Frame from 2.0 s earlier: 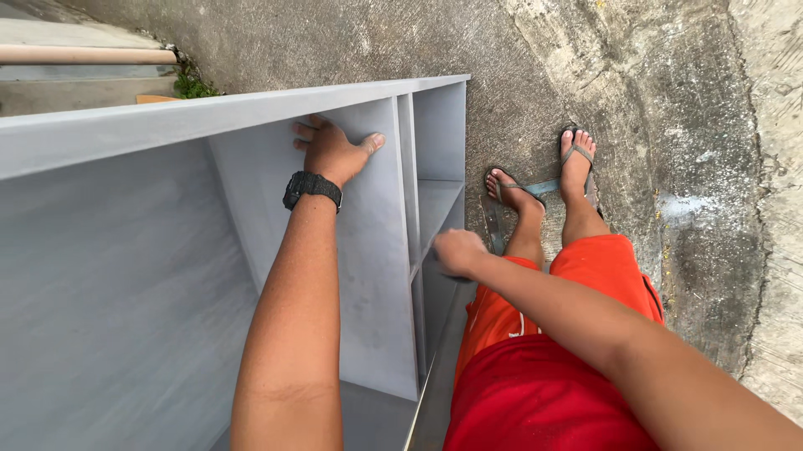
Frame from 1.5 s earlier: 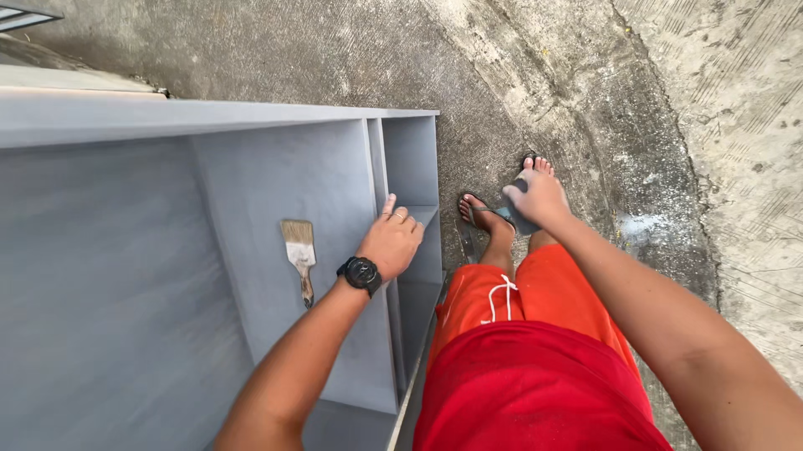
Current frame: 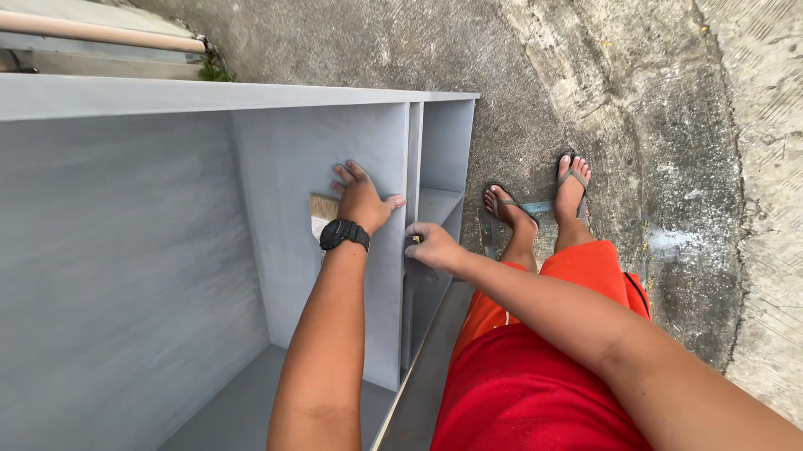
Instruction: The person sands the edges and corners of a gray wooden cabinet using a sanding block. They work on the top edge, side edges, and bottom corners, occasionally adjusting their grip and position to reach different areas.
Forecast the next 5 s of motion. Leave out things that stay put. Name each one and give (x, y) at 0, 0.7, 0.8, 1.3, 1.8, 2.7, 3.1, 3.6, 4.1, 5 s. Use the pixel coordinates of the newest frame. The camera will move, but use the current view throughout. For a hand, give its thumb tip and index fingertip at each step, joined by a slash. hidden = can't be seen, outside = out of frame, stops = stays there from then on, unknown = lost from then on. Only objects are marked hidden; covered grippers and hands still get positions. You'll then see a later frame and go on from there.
dark gray folded sandpaper: (414, 243) (418, 171) (416, 226) (420, 183) (426, 141) (425, 139) (423, 134) (421, 183) (416, 248) (417, 257)
right hand: (402, 257)/(397, 240) (412, 170)/(404, 168) (411, 235)/(403, 232) (412, 180)/(404, 173) (413, 110)/(414, 103) (414, 138)/(416, 126) (411, 127)/(405, 120) (413, 184)/(406, 180) (410, 259)/(405, 257) (405, 258)/(405, 260)

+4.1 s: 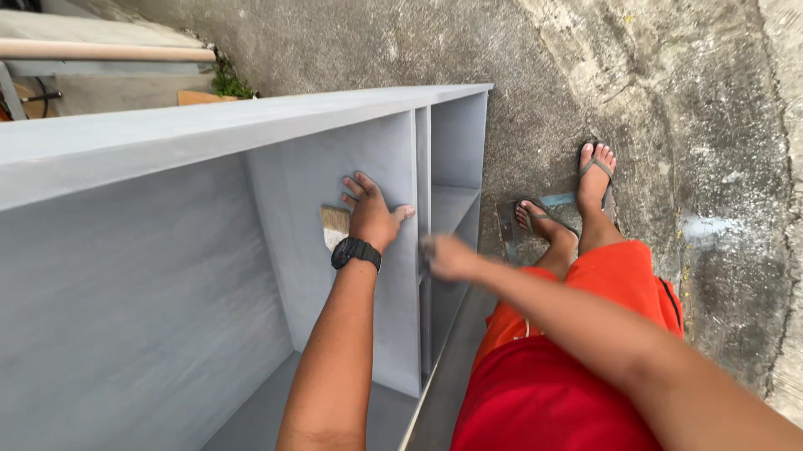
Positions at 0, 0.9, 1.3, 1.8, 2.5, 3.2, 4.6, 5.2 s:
dark gray folded sandpaper: (429, 254) (431, 263) (433, 138) (428, 168) (430, 150) (430, 137) (426, 196) (427, 247)
right hand: (424, 266)/(418, 264) (418, 265)/(418, 266) (431, 127)/(415, 129) (417, 171)/(409, 159) (424, 132)/(415, 115) (419, 121)/(416, 103) (419, 209)/(414, 199) (422, 253)/(417, 244)

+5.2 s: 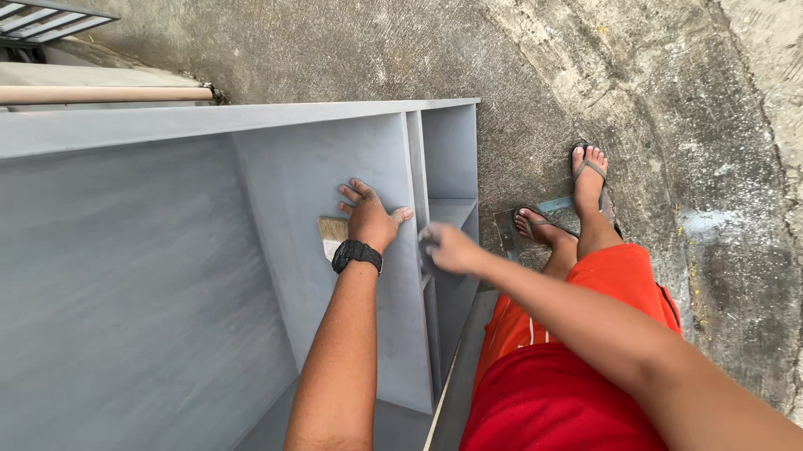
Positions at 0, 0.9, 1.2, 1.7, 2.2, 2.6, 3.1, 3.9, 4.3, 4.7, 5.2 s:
dark gray folded sandpaper: (428, 249) (466, 256) (439, 250) (428, 310) (447, 306) (446, 306) (431, 292) (456, 320) (441, 339) (449, 350) (445, 316)
left hand: (411, 218)/(355, 191) (395, 213)/(383, 202) (462, 265)/(432, 251) (418, 321)/(416, 313) (436, 318)/(435, 311) (437, 317)/(434, 310) (428, 311)/(421, 302) (407, 354)/(398, 359) (415, 335)/(383, 361) (412, 338)/(381, 367) (409, 341)/(380, 368)
right hand: (423, 256)/(418, 247) (457, 241)/(441, 236) (446, 250)/(437, 234) (427, 244)/(422, 252) (434, 113)/(403, 141) (414, 216)/(410, 234) (427, 281)/(427, 275) (446, 315)/(448, 311) (431, 326)/(427, 322) (437, 339)/(429, 342) (438, 307)/(431, 310)

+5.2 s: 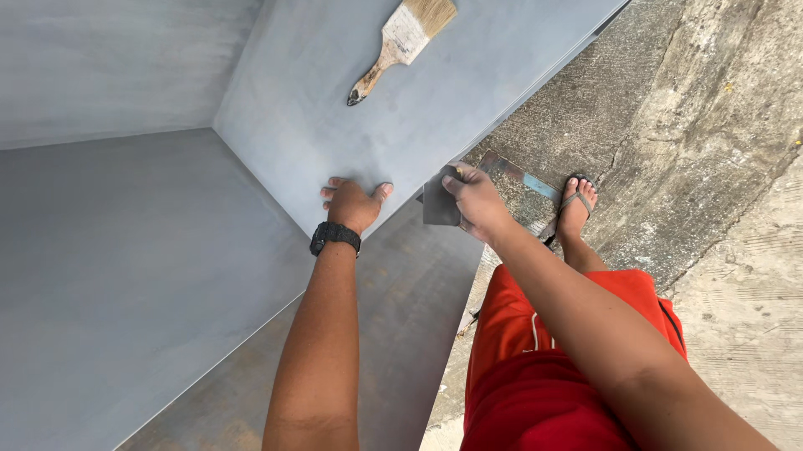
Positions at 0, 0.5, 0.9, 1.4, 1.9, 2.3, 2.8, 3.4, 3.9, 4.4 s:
dark gray folded sandpaper: (440, 200) (423, 211) (429, 201) (431, 194) (431, 191) (433, 197) (422, 209) (365, 273) stops
right hand: (440, 187)/(432, 184) (430, 192)/(421, 186) (439, 190)/(433, 175) (440, 179)/(438, 161) (445, 183)/(446, 163) (450, 194)/(441, 177) (435, 198)/(427, 181) (361, 264)/(349, 268) (356, 257)/(348, 261) (369, 261)/(358, 256)

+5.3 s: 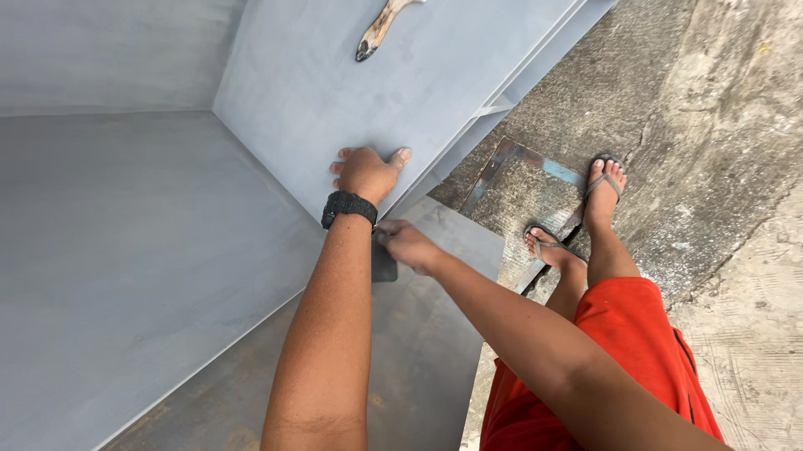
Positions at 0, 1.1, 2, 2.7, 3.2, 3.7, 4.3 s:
dark gray folded sandpaper: (383, 259) (495, 121) (487, 132) (487, 143) (484, 147) (481, 134) (482, 140)
right hand: (373, 242)/(366, 235) (496, 132)/(475, 110) (500, 139)/(479, 116) (504, 147)/(479, 123) (497, 150)/(477, 120) (497, 142)/(476, 121) (498, 147)/(477, 130)

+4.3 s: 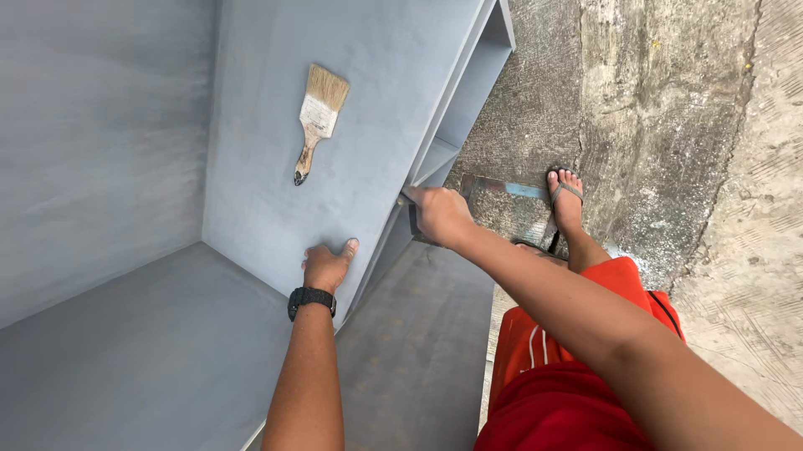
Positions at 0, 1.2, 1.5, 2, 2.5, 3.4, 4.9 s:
dark gray folded sandpaper: (412, 210) (461, 243) (453, 278) (440, 245) (454, 228) (402, 244) (400, 216)
left hand: (355, 250)/(318, 259) (348, 272)/(323, 272) (470, 310)/(460, 294) (424, 242)/(434, 230) (448, 217)/(441, 214) (410, 236)/(408, 230) (399, 211)/(393, 204)
right hand: (425, 214)/(406, 203) (464, 239)/(461, 220) (462, 272)/(443, 264) (469, 243)/(443, 227) (476, 169)/(464, 169) (426, 179)/(418, 170) (440, 158)/(436, 152)

